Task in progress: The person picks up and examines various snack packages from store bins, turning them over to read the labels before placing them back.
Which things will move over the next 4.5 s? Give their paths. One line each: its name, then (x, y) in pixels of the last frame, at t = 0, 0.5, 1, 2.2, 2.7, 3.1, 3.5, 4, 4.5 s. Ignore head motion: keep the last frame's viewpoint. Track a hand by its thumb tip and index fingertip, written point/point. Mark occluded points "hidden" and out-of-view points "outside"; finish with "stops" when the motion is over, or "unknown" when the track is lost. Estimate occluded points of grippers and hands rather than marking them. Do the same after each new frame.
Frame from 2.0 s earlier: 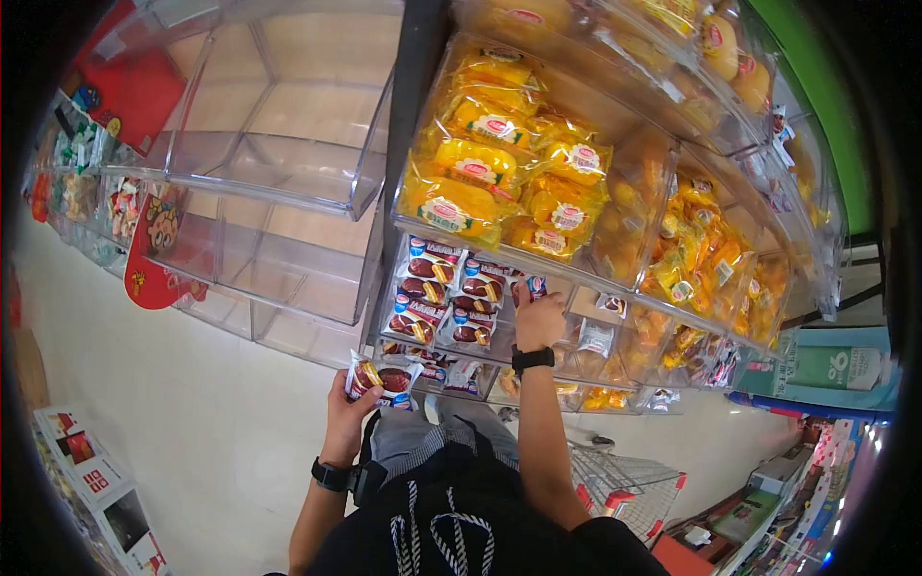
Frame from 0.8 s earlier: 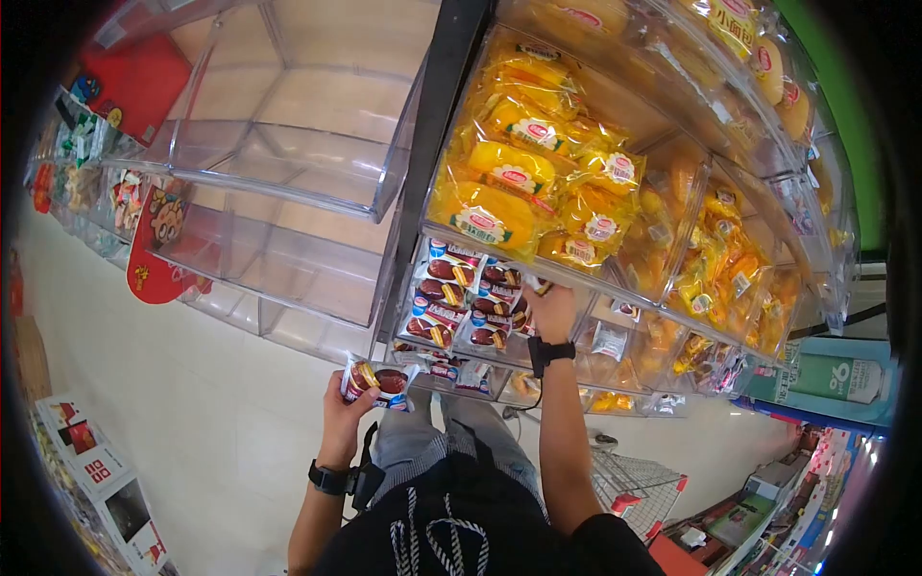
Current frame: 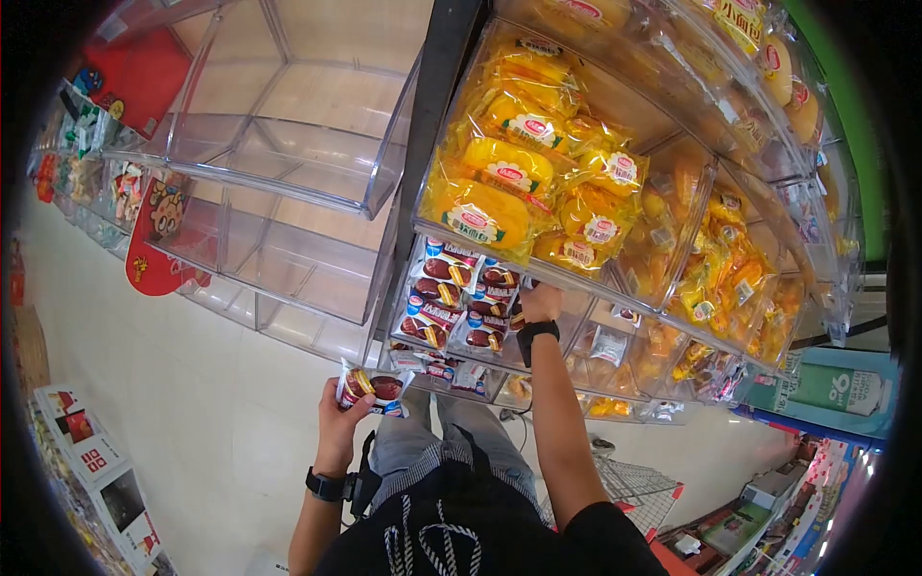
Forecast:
chocolate pie snack packet: (373, 389) (380, 397) (451, 382) (543, 312) stops
chocolate pie snack packet: hidden hidden hidden hidden hidden (603, 380) (547, 367) (531, 376) (522, 376)
left hand: (372, 397)/(360, 382) (380, 408)/(365, 390) (449, 393)/(445, 377) (422, 371)/(429, 368) (468, 413)/(472, 407) (586, 414)/(573, 378) (530, 375)/(520, 337) (509, 381)/(504, 347) (488, 388)/(478, 364)
right hand: (521, 287)/(541, 275) (525, 269)/(539, 257) (475, 402)/(477, 363) (615, 336)/(618, 347) (624, 318)/(630, 317) (604, 401)/(600, 376) (588, 412)/(593, 387) (545, 401)/(555, 366) (507, 392)/(527, 371)

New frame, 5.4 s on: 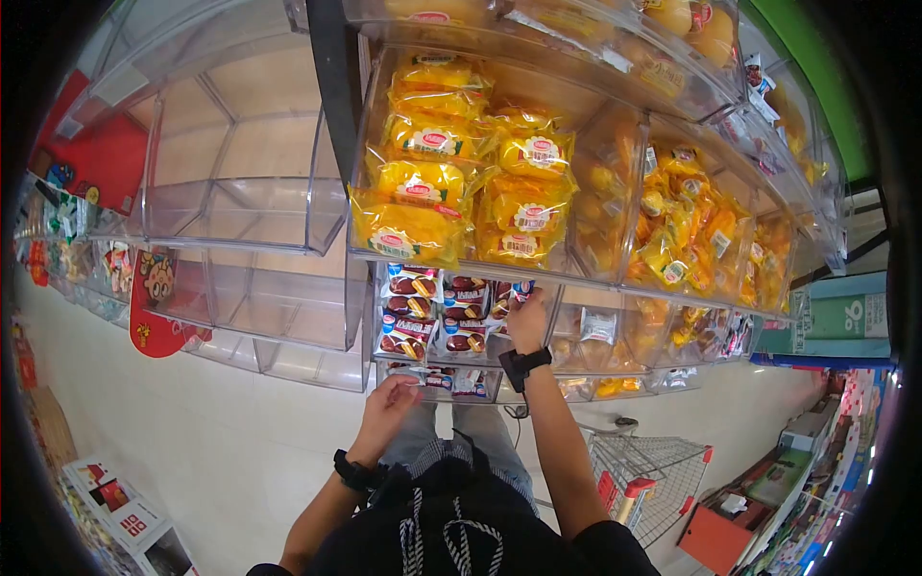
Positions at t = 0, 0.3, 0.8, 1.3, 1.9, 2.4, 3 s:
chocolate pie snack packet: (598, 325) (598, 325) (598, 323) (605, 342) (463, 367) (483, 311) (510, 301)
left hand: (413, 390)/(416, 382) (415, 389)/(418, 382) (417, 396)/(422, 392) (497, 388)/(497, 382) (461, 369)/(453, 355) (452, 379)/(447, 369) (455, 381)/(454, 377)
right hand: (512, 298)/(530, 290) (519, 298)/(525, 286) (609, 333)/(612, 312) (617, 356)/(592, 337) (472, 398)/(474, 380) (483, 321)/(497, 306) (501, 290)/(531, 278)

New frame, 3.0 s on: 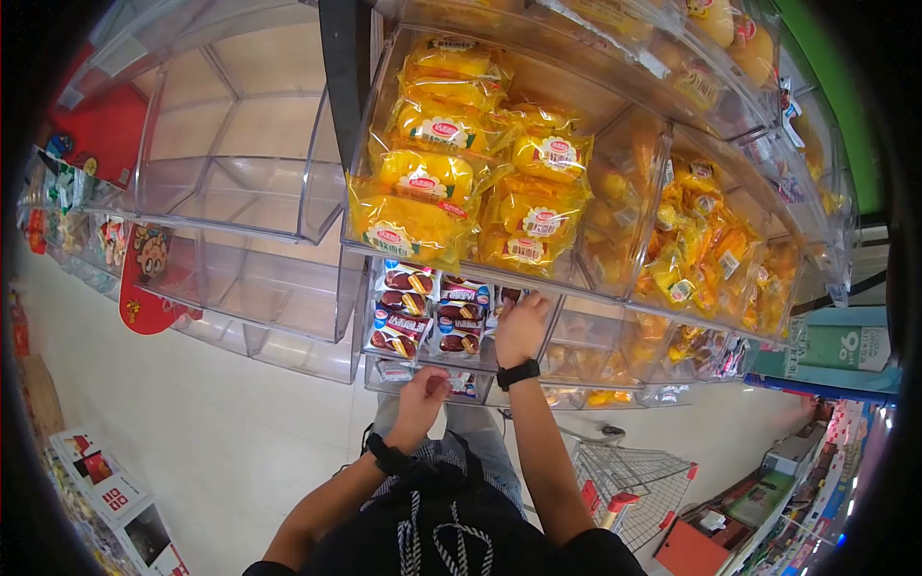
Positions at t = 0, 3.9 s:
chocolate pie snack packet: (509, 305) (527, 314)
left hand: (445, 383)/(445, 379) (540, 455)/(541, 453)
right hand: (500, 293)/(533, 283) (690, 566)/(693, 555)

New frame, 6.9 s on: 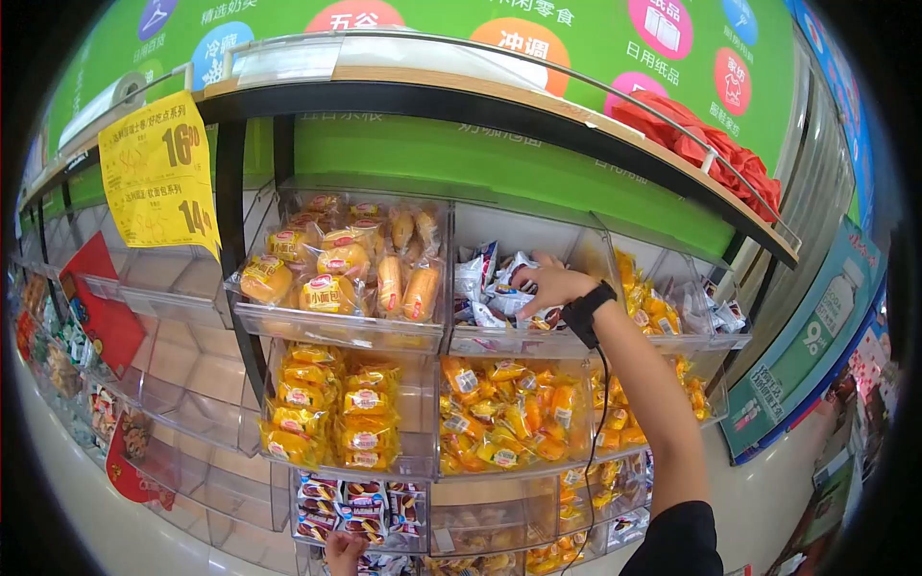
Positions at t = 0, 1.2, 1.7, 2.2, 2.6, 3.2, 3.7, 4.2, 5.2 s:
chocolate pie snack packet: (516, 281) (547, 488) (432, 506) (420, 506) (471, 488) (489, 476) (527, 481) (532, 507) (532, 489)
chocolate pie snack packet: hidden hidden hidden hidden (527, 307) (594, 295) (572, 478) (580, 489) (603, 439)
chocolate pie snack packet: hidden hidden hidden (521, 296) (552, 288) (619, 272) (623, 460) (637, 468) (640, 452)
left hand: (358, 541)/(356, 540) (528, 487)/(528, 469) (408, 514)/(406, 499) (397, 514)/(391, 497) (453, 497)/(445, 477) (473, 489)/(462, 466) (549, 503)/(521, 470) (547, 520)/(516, 481) (532, 501)/(520, 480)
right hand: (522, 322)/(515, 286) (586, 486)/(572, 481) (556, 329)/(523, 287) (540, 322)/(514, 293) (548, 337)/(517, 294) (626, 299)/(627, 255) (603, 491)/(597, 457) (615, 498)/(613, 467) (622, 467)/(617, 447)

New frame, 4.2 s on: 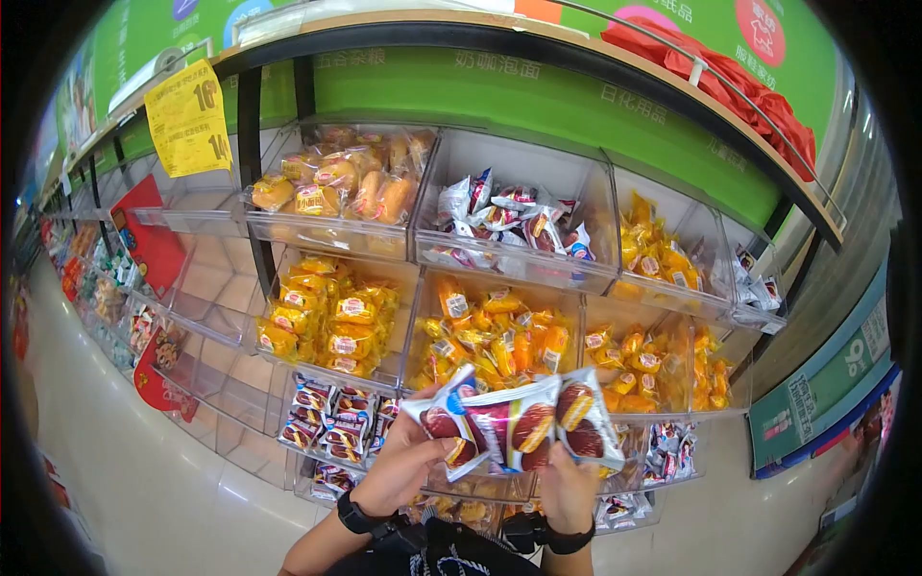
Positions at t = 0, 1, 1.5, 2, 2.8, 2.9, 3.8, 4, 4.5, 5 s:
chocolate pie snack packet: (447, 423) (451, 402) (426, 397) (409, 397) (435, 398) (433, 396) (402, 389) (403, 392) (412, 395) (399, 379)
chocolate pie snack packet: (514, 425) (552, 372) (496, 383) (466, 401) (493, 422) (489, 423) (416, 421) (418, 423) (430, 429) (419, 409)
chocolate pie snack packet: (588, 420) (595, 401) (531, 413) (519, 422) (559, 389) (556, 393) (519, 412) (515, 414) (501, 417) (514, 410)
left hand: (455, 442)/(441, 391) (445, 415)/(443, 390) (456, 433)/(422, 386) (462, 431)/(423, 389) (472, 435)/(449, 388) (455, 423)/(441, 386) (441, 440)/(428, 414) (440, 442)/(426, 418) (455, 444)/(441, 421) (439, 428)/(425, 401)
right hand: (550, 448)/(564, 413) (566, 411)/(570, 387) (494, 430)/(492, 405) (476, 436)/(480, 412) (524, 421)/(569, 380) (519, 420)/(562, 386) (534, 436)/(536, 409) (533, 433)/(534, 410) (504, 451)/(532, 404) (532, 429)/(548, 391)

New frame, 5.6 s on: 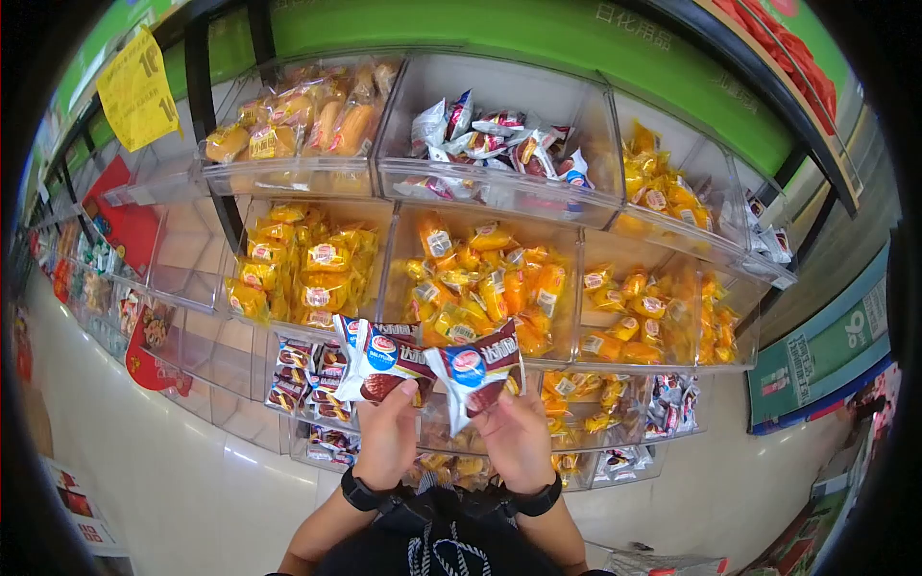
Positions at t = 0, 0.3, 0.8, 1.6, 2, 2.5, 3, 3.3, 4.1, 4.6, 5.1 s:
chocolate pie snack packet: (366, 336) (346, 361) (293, 399) (394, 382) (346, 399) (341, 407) (423, 399) (427, 404) (425, 409) (417, 405) (417, 405)
chocolate pie snack packet: (388, 366) (344, 381) (304, 412) (408, 402) (427, 400) hidden hidden hidden (422, 380) stops
chocolate pie snack packet: (478, 373) (474, 423) hidden hidden hidden hidden hidden hidden hidden hidden hidden
small price tag: hidden (411, 426) (411, 426) (411, 426) (411, 426) (411, 426) (411, 426) (411, 426) (411, 430) (412, 432) (440, 419)
left hand: (410, 385)/(394, 356) (358, 394)/(345, 373) (313, 421)/(300, 407) (408, 427)/(409, 401) (342, 400)/(350, 398) (333, 409)/(341, 404) (389, 412)/(401, 412) (362, 422)/(369, 418) (371, 441)/(377, 437) (372, 445)/(371, 435) (414, 420)/(420, 425)
right hand: (501, 399)/(509, 363) (505, 430)/(490, 395) (441, 371)/(440, 369) (418, 412)/(426, 400) (437, 396)/(438, 397) (432, 375)/(438, 374) (424, 405)/(430, 395) (423, 413)/(426, 408) (398, 431)/(433, 415) (421, 427)/(417, 432) (477, 414)/(453, 425)

